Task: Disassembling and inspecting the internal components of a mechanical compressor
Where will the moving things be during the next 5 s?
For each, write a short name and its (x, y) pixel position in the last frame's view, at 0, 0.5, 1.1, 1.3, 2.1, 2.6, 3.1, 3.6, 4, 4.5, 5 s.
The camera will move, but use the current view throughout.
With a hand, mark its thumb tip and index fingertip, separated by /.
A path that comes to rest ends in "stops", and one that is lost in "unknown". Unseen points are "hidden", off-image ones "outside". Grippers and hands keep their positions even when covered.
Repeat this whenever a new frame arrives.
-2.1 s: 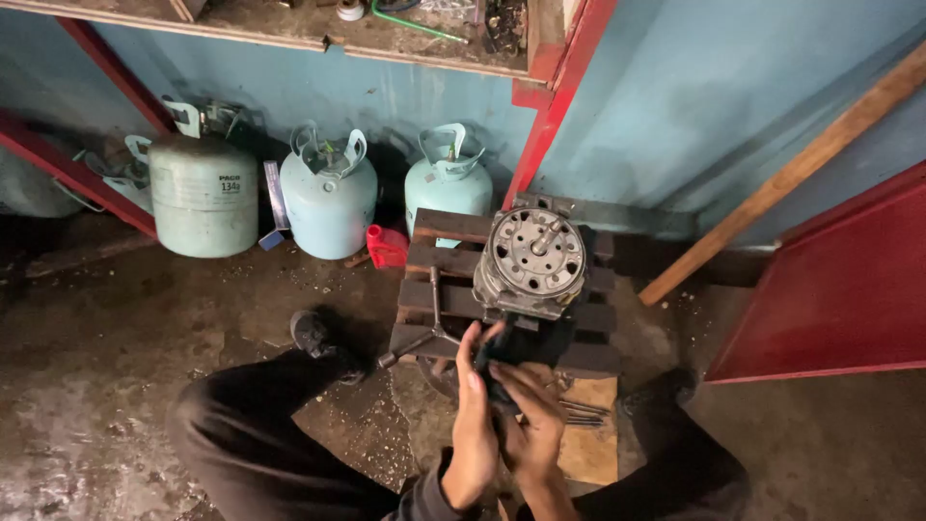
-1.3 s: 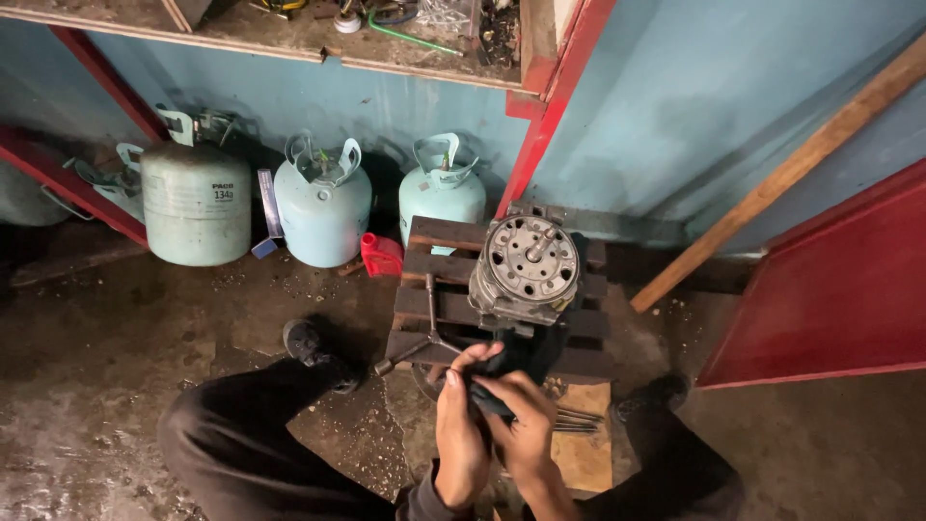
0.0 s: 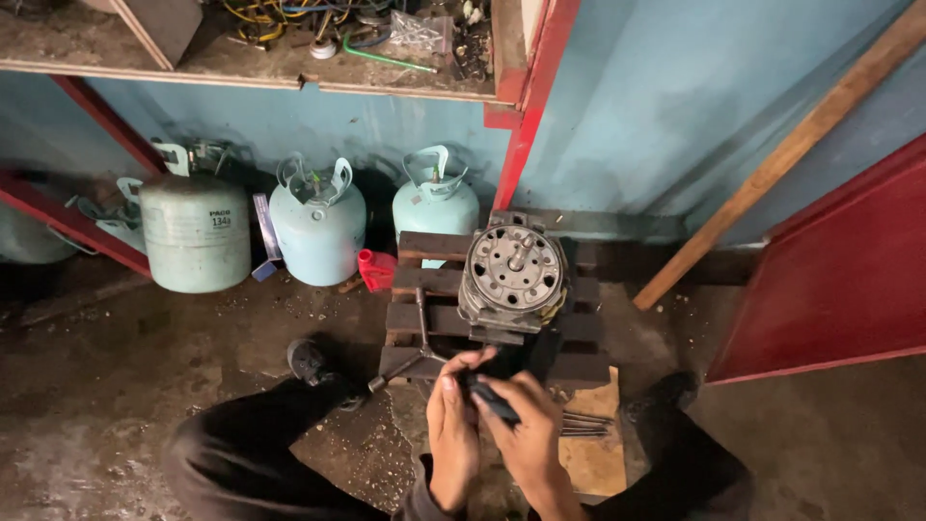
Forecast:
dark blue rag: (518, 373) (536, 371) (523, 360) (516, 362) (528, 371) (525, 364) (538, 352) (549, 329) stops
star-shaped metal reed valve: (457, 382) (468, 382) (458, 377) (454, 376) (464, 382) (458, 383) (466, 386) (467, 375) (502, 370) (528, 355) (525, 352)
left hand: (447, 379)/(478, 359) (448, 376)/(479, 355) (443, 374)/(478, 357) (430, 371)/(465, 351) (435, 361)/(465, 362) (423, 363)/(445, 369) (451, 368)/(463, 352) (446, 354)/(459, 333) (480, 338)/(502, 316) (510, 364)/(515, 347) (501, 364)/(507, 347)
right hand: (478, 399)/(483, 380) (483, 413)/(486, 392) (469, 403)/(471, 381) (484, 394)/(490, 380) (475, 432)/(469, 415) (502, 399)/(504, 386) (565, 346)/(578, 336) (581, 360)/(593, 340) (518, 374)/(512, 367) (543, 367)/(538, 351) (546, 367)/(542, 350)

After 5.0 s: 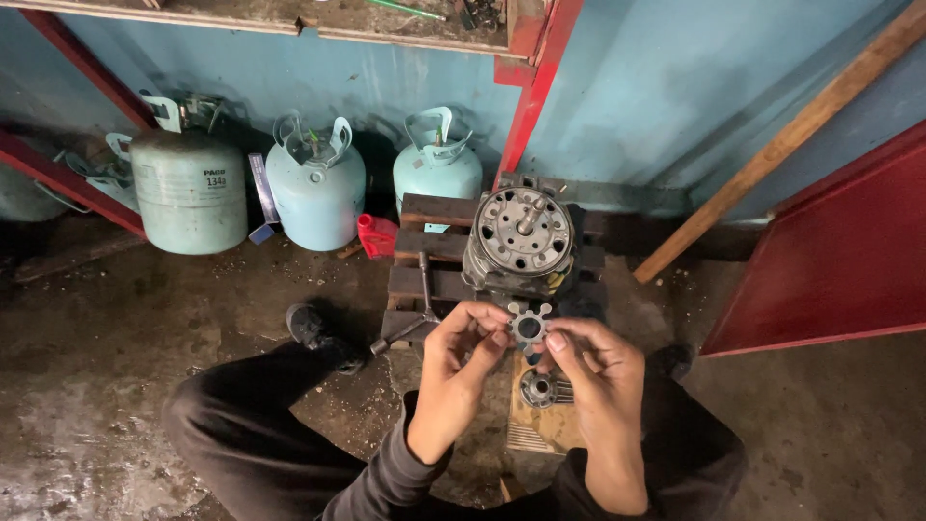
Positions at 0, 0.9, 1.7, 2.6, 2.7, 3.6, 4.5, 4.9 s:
star-shaped metal reed valve: (530, 327) (528, 323) (531, 293) (540, 223) (538, 222) (528, 234) stops
left hand: (505, 340)/(511, 322) (510, 330)/(511, 331) (506, 303)/(513, 301) (471, 328)/(477, 312) (467, 330)/(474, 316) (467, 348)/(471, 337) stops
right hand: (551, 342)/(547, 325) (547, 341)/(554, 315) (534, 325)/(556, 278) (555, 248)/(572, 207) (553, 245)/(564, 204) (536, 259)/(546, 225) (533, 259)/(542, 226) (516, 282)/(530, 244)

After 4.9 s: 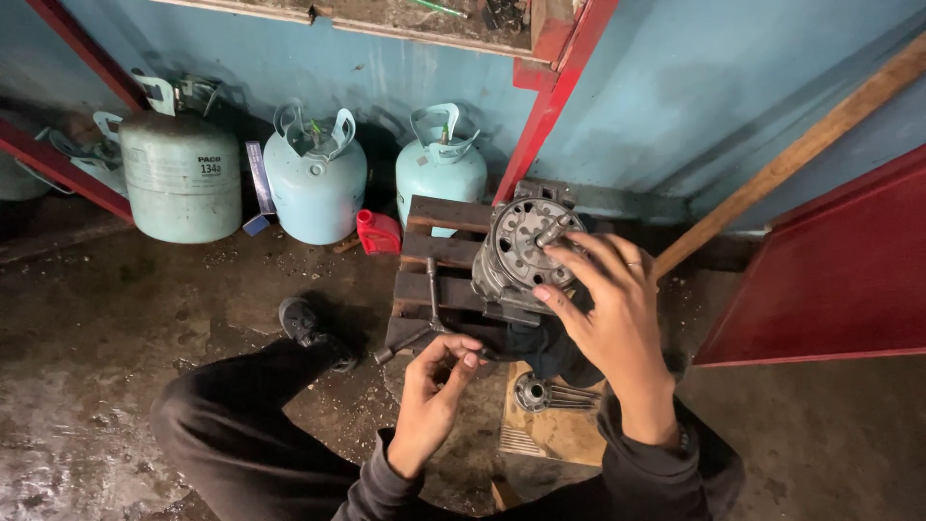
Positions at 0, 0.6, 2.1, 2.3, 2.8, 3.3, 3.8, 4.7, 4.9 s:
left hand: (474, 359)/(481, 350) (473, 362)/(480, 353) (473, 366)/(480, 358) (471, 365)/(476, 357) (469, 366)/(474, 357) (517, 264)/(512, 222) (520, 260)/(510, 225) stops
right hand: (534, 291)/(549, 252) (523, 303)/(537, 254) (529, 289)/(558, 239) (528, 292)/(558, 243) (558, 270)/(570, 247) (559, 266)/(566, 238) (560, 258)/(562, 240) (575, 241)/(573, 233) (588, 192)/(592, 197)

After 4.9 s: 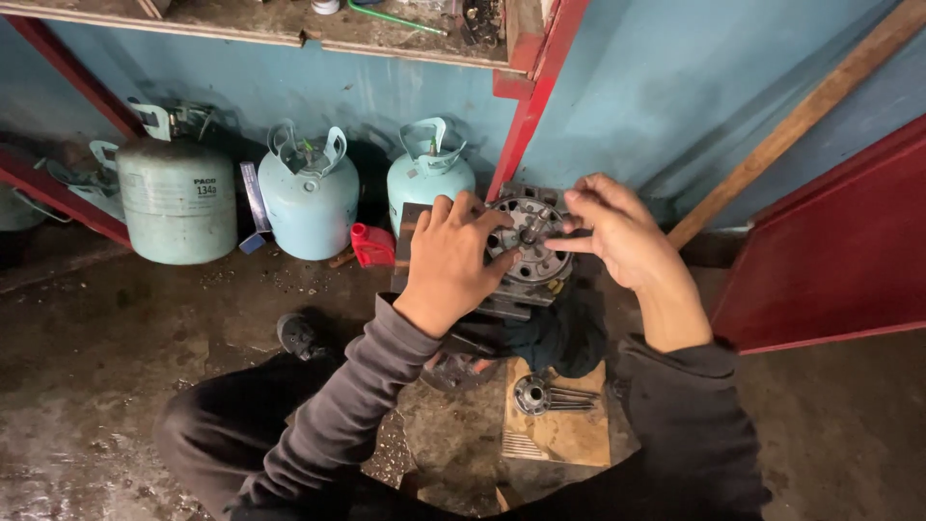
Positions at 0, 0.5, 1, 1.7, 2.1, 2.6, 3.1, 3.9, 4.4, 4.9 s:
star-shaped metal reed valve: (528, 237) (529, 235) (530, 235) (537, 221) (551, 207) (555, 205) (541, 217) (525, 229) stops
left hand: (511, 258)/(504, 225) (514, 256)/(506, 223) (516, 254)/(511, 217) (528, 238)/(517, 210) (539, 225)/(537, 192) (539, 199)/(543, 193) (535, 200)/(542, 195) (505, 218)/(521, 207) (505, 229)/(521, 217) (509, 228)/(524, 220)
right hand: (568, 188)/(572, 193) (587, 176)/(590, 189) (592, 180)/(592, 190) (560, 221)/(557, 208) (570, 209)/(572, 208) (576, 212)/(573, 201) (555, 235)/(563, 225) (529, 251)/(537, 242) (533, 253)/(537, 249) (530, 257)/(533, 250)

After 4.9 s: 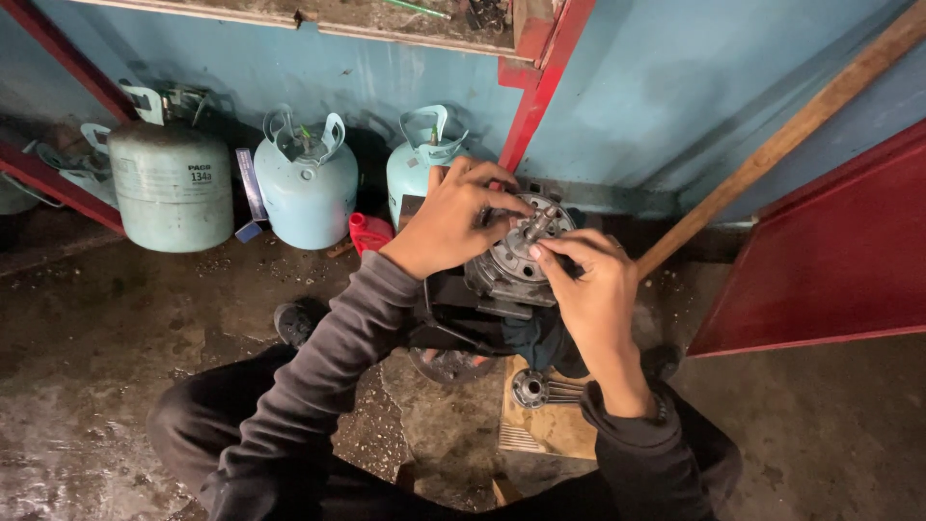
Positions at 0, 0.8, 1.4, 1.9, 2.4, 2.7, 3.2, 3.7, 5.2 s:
left hand: (512, 223)/(527, 215) (510, 227)/(520, 214) (510, 226)/(520, 218) (514, 250)/(522, 221) (510, 247)/(524, 222) (504, 239)/(523, 213) (510, 251)/(523, 220) (504, 256)/(519, 219) (513, 250)/(524, 211)
right hand: (533, 254)/(536, 246) (532, 261)/(532, 242) (539, 263)/(550, 236) (535, 268)/(545, 241) (550, 271)/(558, 244) (563, 273)/(570, 248) (541, 266)/(548, 236) (536, 260)/(546, 241) (552, 252)/(547, 232)

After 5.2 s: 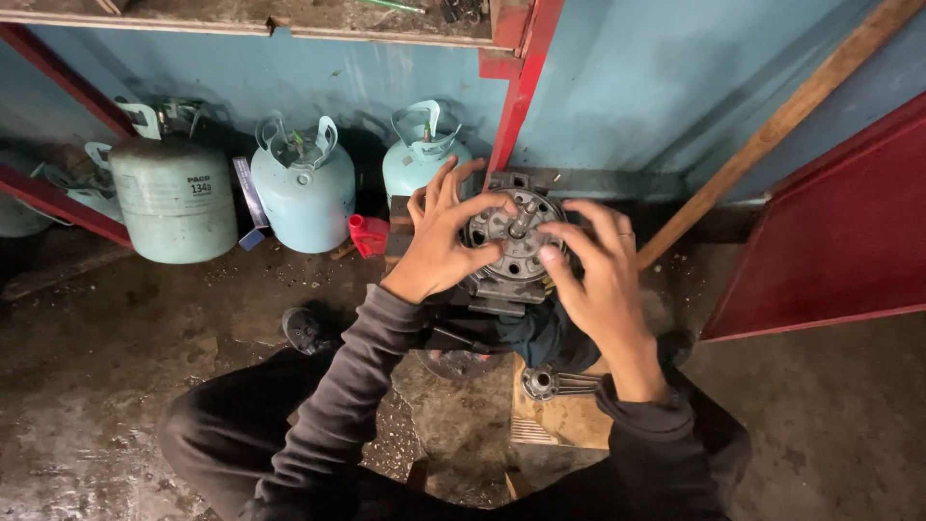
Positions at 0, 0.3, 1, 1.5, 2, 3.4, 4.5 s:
round flanged metal hub: (540, 381) (540, 381) (540, 381) (540, 381) (540, 381) (540, 381) (572, 372)
left hand: (504, 248)/(513, 208) (504, 250)/(515, 209) (507, 249)/(515, 208) (507, 244)/(514, 206) (506, 244)/(512, 210) (413, 256)/(428, 293) (581, 389)/(571, 400)
right hand: (543, 249)/(538, 229) (540, 260)/(536, 224) (542, 266)/(536, 232) (571, 255)/(543, 224) (579, 248)/(545, 224) (658, 286)/(636, 314) (720, 349)/(705, 353)

